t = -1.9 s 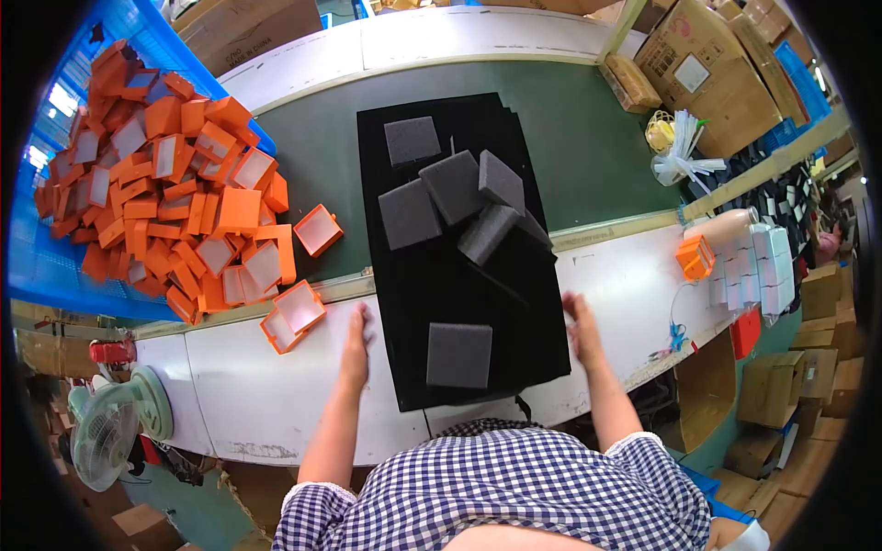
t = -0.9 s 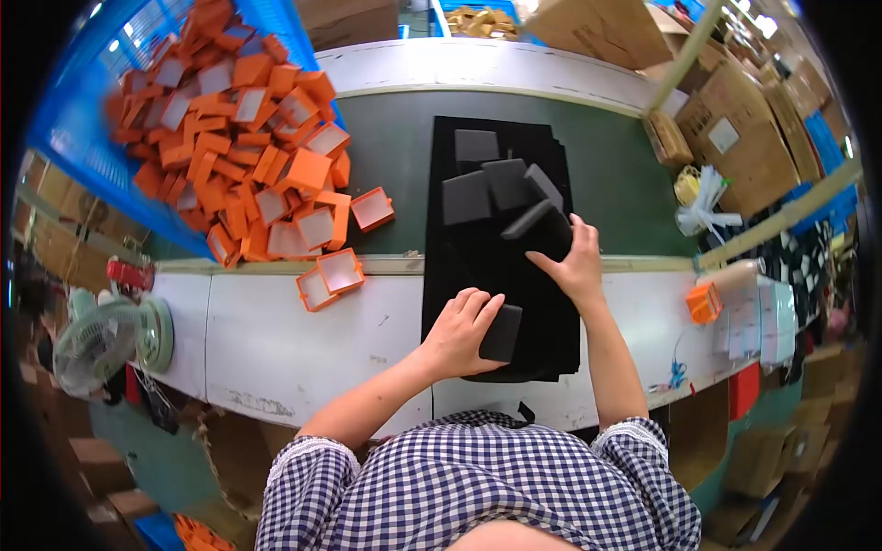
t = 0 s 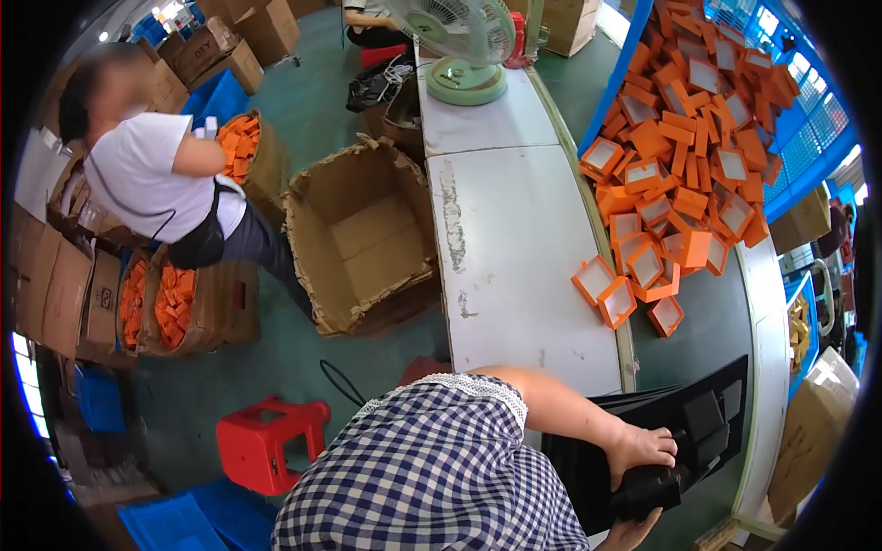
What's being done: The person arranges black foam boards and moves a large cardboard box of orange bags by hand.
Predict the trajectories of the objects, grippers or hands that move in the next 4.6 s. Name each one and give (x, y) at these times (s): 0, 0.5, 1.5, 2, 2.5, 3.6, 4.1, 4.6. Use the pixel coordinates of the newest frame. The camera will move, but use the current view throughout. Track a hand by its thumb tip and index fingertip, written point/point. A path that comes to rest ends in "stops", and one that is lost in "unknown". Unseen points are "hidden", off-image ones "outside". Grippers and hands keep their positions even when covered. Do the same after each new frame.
dark grey foam square: (645, 489) (645, 471) (627, 351) stops
dark grey foam square: (732, 399) (732, 399) (732, 399) (732, 399) (732, 399) (727, 384) (695, 401) (709, 319)
dark grey foam square: (703, 416) (703, 416) (703, 416) (706, 425) (636, 313) stops
dark grey foam square: (711, 445) (711, 445) (711, 445) (709, 441) (647, 301) stops
dark grey foam square: (705, 472) (705, 472) (705, 472) (703, 472) (716, 317) hidden hidden hidden
dark grey foam square: (664, 489) (671, 471) (662, 323) (662, 323) hidden hidden hidden hidden
left hand: (604, 488)/(668, 467) (617, 475)/(679, 438) (692, 441)/(737, 400) (705, 450)/(738, 420) (639, 271)/(657, 217) (611, 520)/(669, 543) (609, 494)/(634, 505) (571, 348)/(572, 336)
right hand: (633, 513)/(661, 503) (659, 490)/(671, 463) (723, 452)/(737, 463) (724, 440)/(745, 441) (701, 323)/(734, 313) (726, 395)/(738, 391) (646, 423)/(676, 409) (656, 339)/(691, 327)

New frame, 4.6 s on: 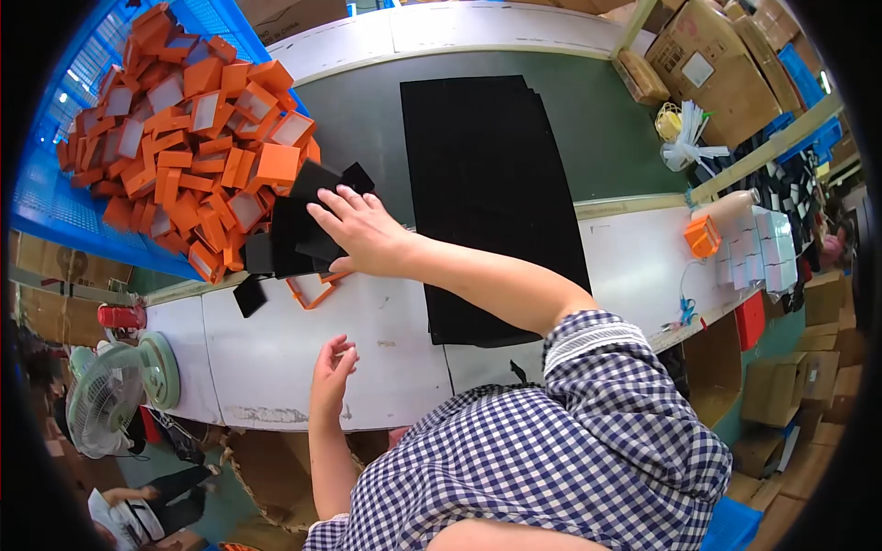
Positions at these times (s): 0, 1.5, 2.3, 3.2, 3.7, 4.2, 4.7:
stack of large black foam sheets: (489, 207) (510, 213) (501, 222) (499, 279) (509, 287) (525, 269) (573, 270)
left hand: (351, 352)/(347, 338) (450, 211)/(424, 189) (422, 274)/(450, 274) (340, 330)/(358, 323) (342, 349)/(372, 323) (368, 322)/(370, 308) (642, 295)/(661, 247)
right hand: (334, 261)/(321, 216) (580, 261)/(583, 254) (582, 300)/(567, 289) (657, 307)/(634, 309) unknown

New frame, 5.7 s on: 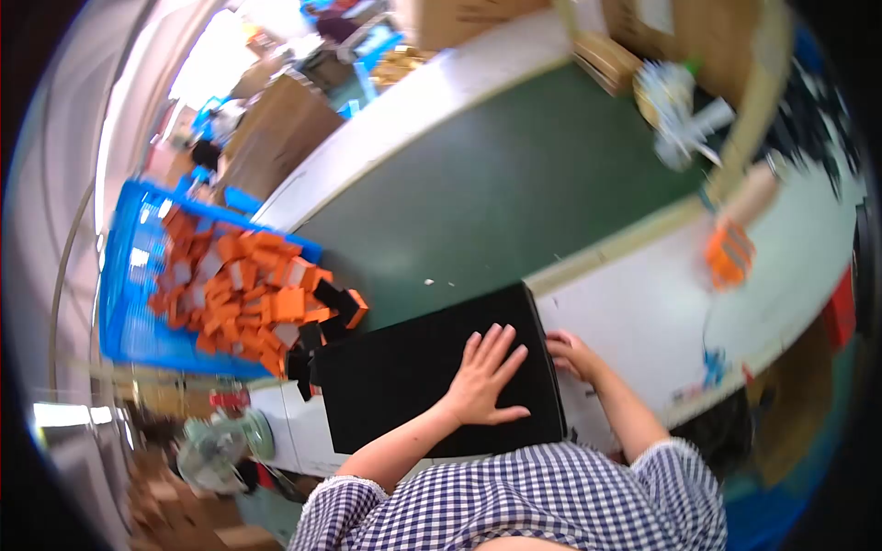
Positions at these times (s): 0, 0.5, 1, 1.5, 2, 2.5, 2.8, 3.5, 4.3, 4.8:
bunch of black foam edge strips: hidden hidden hidden hidden (607, 331) (555, 314) (555, 314) (589, 314) (549, 317) (553, 311)
left hand: (526, 408)/(522, 345) (525, 403)/(519, 344) (528, 389)/(517, 332) (541, 349)/(514, 291) (549, 344)/(521, 288) unknown
right hand: (545, 345)/(541, 335) (536, 348)/(533, 339) (534, 326)/(531, 320) (540, 319)/(540, 316) (605, 311)/(601, 314) (533, 314)/(532, 296) (538, 312)/(528, 301) (577, 310)/(570, 308) (537, 330)/(528, 307) (540, 321)/(538, 306)

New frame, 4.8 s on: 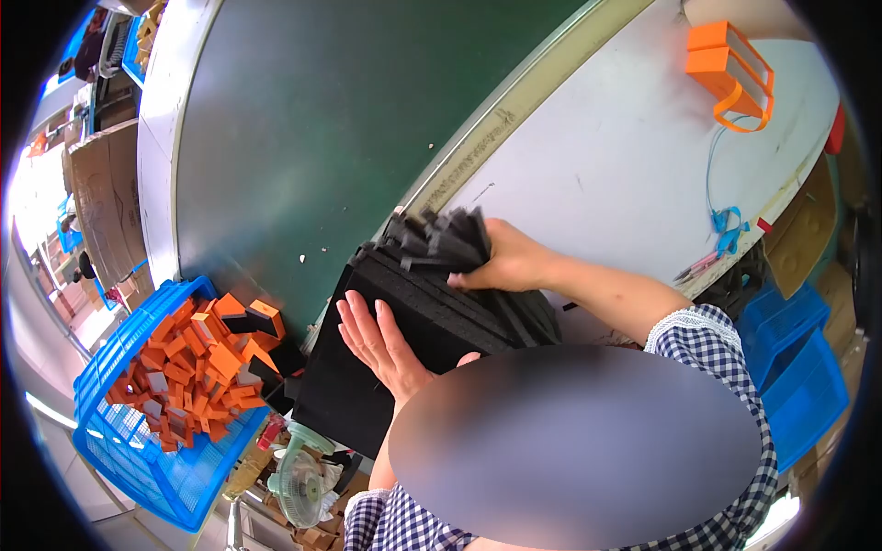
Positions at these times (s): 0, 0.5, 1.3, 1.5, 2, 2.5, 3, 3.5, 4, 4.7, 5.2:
stack of large black foam sheets: hidden (405, 350) (394, 325) (395, 324) (395, 319) (393, 338) (397, 374) (407, 401) (407, 401) (388, 387) (396, 383)
bunch of black foam edge strips: (466, 255) (452, 261) (431, 268) (428, 270) (435, 272) (507, 225) (583, 341) (565, 397) (527, 378) (505, 328) (509, 359)
right hand: (453, 284)/(439, 251) (447, 295)/(427, 246) (461, 281)/(453, 251) (460, 275)/(452, 254) (461, 277)/(452, 256) (480, 217)/(482, 207) (583, 342)/(588, 319) (516, 423)/(545, 319) (498, 368)/(515, 333) (469, 297)/(484, 269) (501, 331)/(501, 310)

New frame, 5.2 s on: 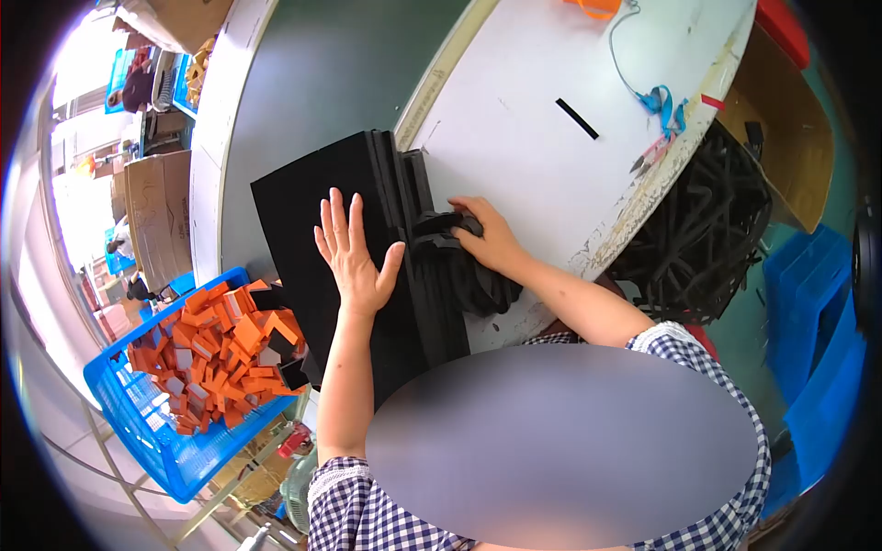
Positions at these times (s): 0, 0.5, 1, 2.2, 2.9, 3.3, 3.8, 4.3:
stack of large black foam sheets: (358, 269) (358, 263) (351, 280) hidden (341, 272) (334, 263) (328, 258) (323, 266)
bunch of black foam edge strips: (471, 262) (446, 219) (447, 245) (438, 251) (453, 256) (408, 208) (482, 266) (452, 265)
left hand: (403, 241)/(356, 194) (374, 211)/(333, 176) (353, 208)/(335, 177) unknown
right hand: (456, 229)/(455, 211) (406, 191)/(409, 171) (417, 238)/(426, 205) (401, 232)/(403, 192) (431, 227)/(435, 200) (378, 189)/(385, 169) (490, 261)/(487, 235) (403, 248)/(406, 225)

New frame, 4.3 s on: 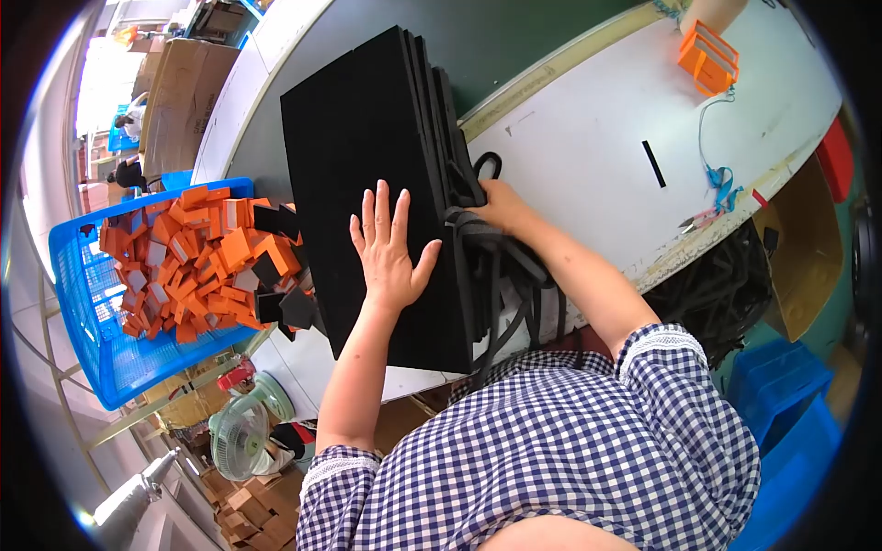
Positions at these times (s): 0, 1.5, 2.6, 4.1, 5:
stack of large black foam sheets: (375, 200) (356, 188) hidden (379, 171) (378, 176)
bunch of black foam edge strips: (496, 248) (499, 272) (488, 249) (536, 290) (497, 246)
left hand: (435, 241)/(404, 191) (419, 261)/(394, 218) unknown
right hand: (457, 214)/(463, 194) (485, 263)/(488, 247) (452, 225)/(463, 214) (540, 302)/(541, 278) (497, 221)/(500, 196)

